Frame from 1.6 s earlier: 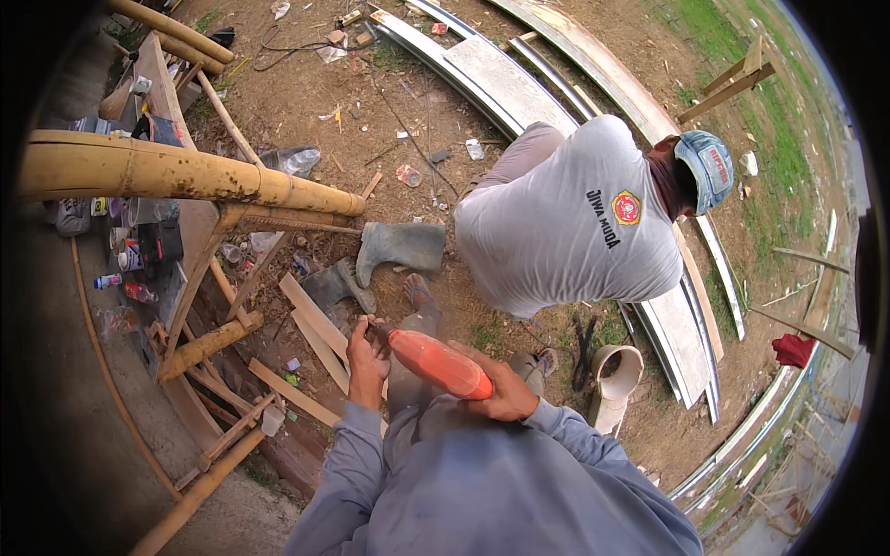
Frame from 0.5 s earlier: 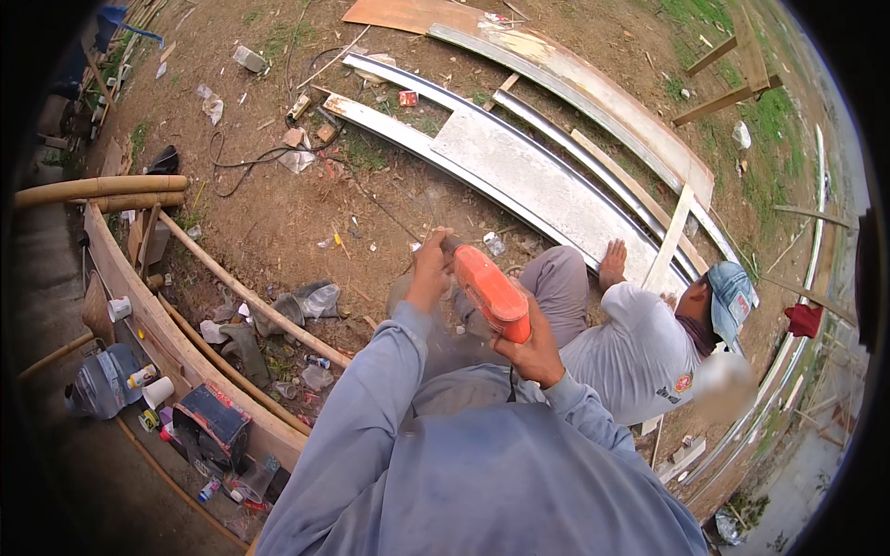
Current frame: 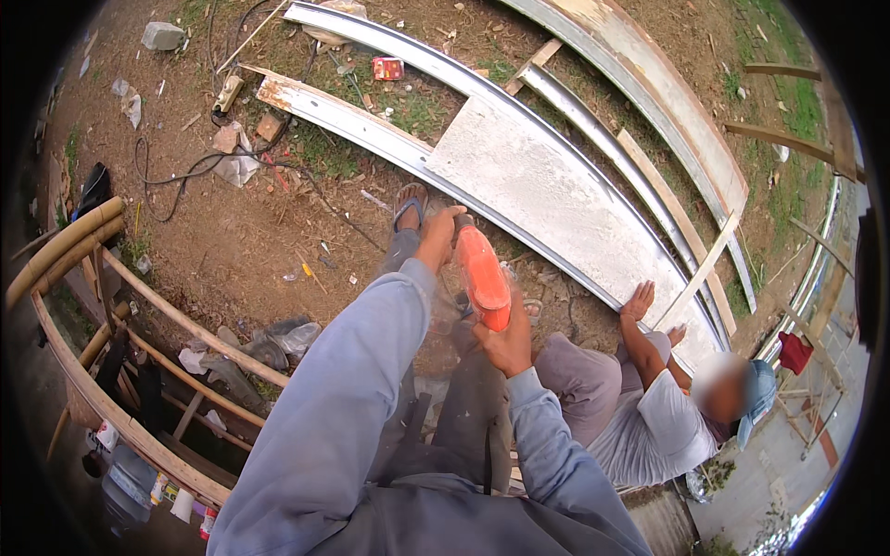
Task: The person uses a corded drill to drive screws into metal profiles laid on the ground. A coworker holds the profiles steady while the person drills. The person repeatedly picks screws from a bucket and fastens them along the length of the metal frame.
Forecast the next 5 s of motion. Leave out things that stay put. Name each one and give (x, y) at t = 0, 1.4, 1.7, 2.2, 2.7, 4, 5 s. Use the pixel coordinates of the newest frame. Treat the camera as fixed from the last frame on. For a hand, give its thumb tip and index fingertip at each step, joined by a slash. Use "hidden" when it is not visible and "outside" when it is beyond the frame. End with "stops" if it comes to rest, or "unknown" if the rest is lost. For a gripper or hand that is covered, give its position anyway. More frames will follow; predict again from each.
orange corded drill: (483, 272) (463, 190) (463, 192) (459, 191) (463, 196) (461, 196) (462, 203)
left hand: (461, 209)/(465, 213) (450, 165)/(464, 177) (449, 168)/(463, 180) (446, 166)/(462, 177) (451, 169)/(464, 182) stops
right hand: (477, 325)/(505, 272) (453, 212)/(474, 186) (447, 210)/(474, 185) (446, 212)/(472, 184) (448, 215)/(472, 191) (446, 220)/(472, 197) (446, 228)/(472, 206)

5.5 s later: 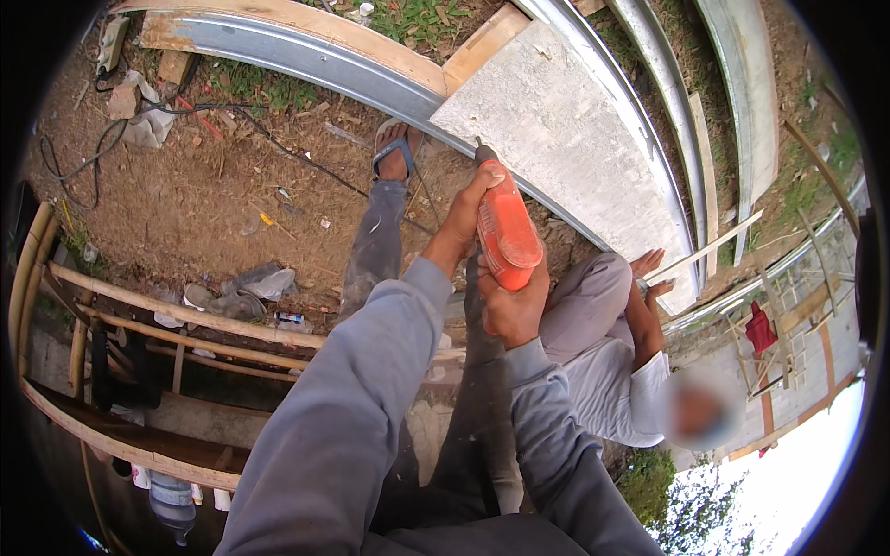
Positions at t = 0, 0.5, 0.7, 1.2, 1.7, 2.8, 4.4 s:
orange corded drill: (506, 227) (513, 224) (509, 225) (510, 225) (513, 223) (509, 200) (593, 318)
small dark screw: (477, 139) (488, 132) (485, 135) (485, 132) (488, 131) (489, 118) hidden
left hand: (495, 172)/(510, 186) (500, 167)/(514, 182) (497, 170)/(513, 183) (499, 167)/(511, 184) (502, 167)/(513, 181) (497, 155)/(517, 169) (553, 199)/(550, 194)
right hand: (486, 271)/(512, 234) (490, 273)/(526, 222) (487, 276)/(524, 224) (484, 275)/(523, 225) (488, 267)/(518, 228) (505, 265)/(537, 202) (573, 361)/(585, 323)

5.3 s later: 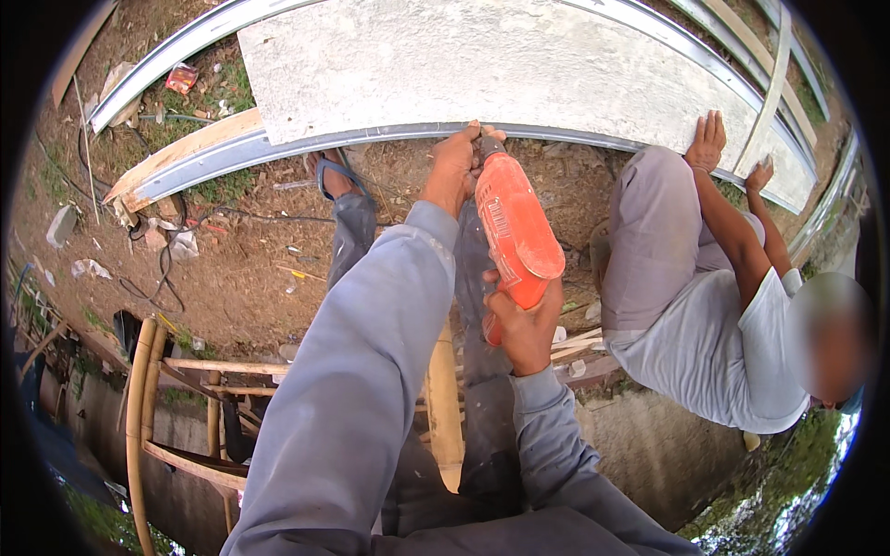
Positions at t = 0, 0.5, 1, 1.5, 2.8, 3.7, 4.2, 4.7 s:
orange corded drill: (516, 229) (517, 209) (516, 204) (513, 200) (499, 184) (582, 233) (629, 218) (629, 237)
small dark screw: (477, 125) (480, 114) (475, 112) (470, 113) (462, 104) hidden hidden hidden
left hand: (471, 123)/(485, 128) (467, 119)/(489, 138) (492, 139)/(513, 154) (493, 139)/(506, 150) (482, 126)/(494, 136) (486, 176)/(491, 158) (512, 145)/(510, 139) (520, 129)/(522, 141)
right hand: (494, 292)/(516, 244) (496, 264)/(521, 219) (491, 251)/(512, 222) (487, 248)/(508, 217) (475, 236)/(496, 197) (565, 300)/(569, 246) (621, 288)/(620, 236) (624, 305)/(623, 254)

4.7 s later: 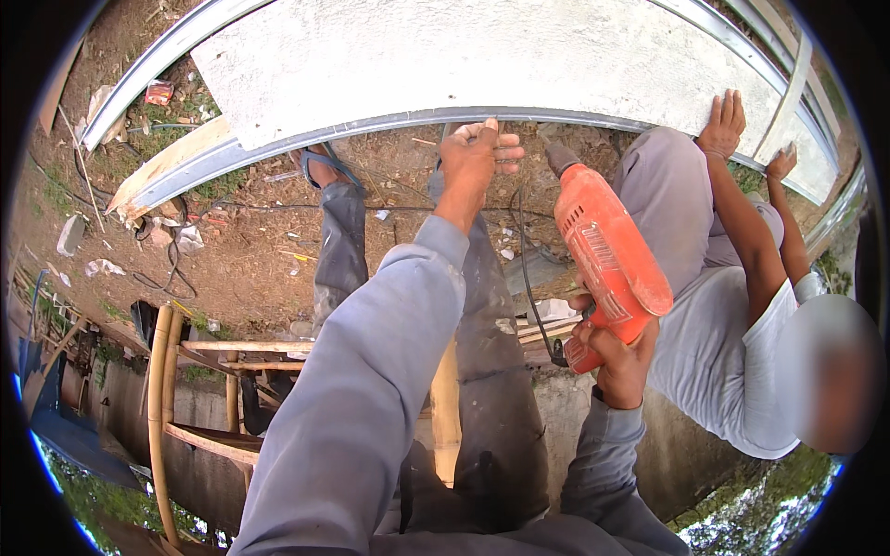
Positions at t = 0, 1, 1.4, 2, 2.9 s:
orange corded drill: (609, 254) (626, 250) (638, 241) (663, 205) (670, 207)
small dark screw: hidden (564, 132) (589, 126) (614, 107) (610, 108)
left hand: (493, 120)/(498, 132) (557, 125)/(564, 129) (588, 121)/(596, 131) (611, 107)/(618, 121) (661, 145)/(657, 158)
right hand: (592, 335)/(601, 273) (610, 321)/(621, 271) (618, 299)/(630, 254) (647, 258)/(651, 218) (648, 252)/(652, 217)

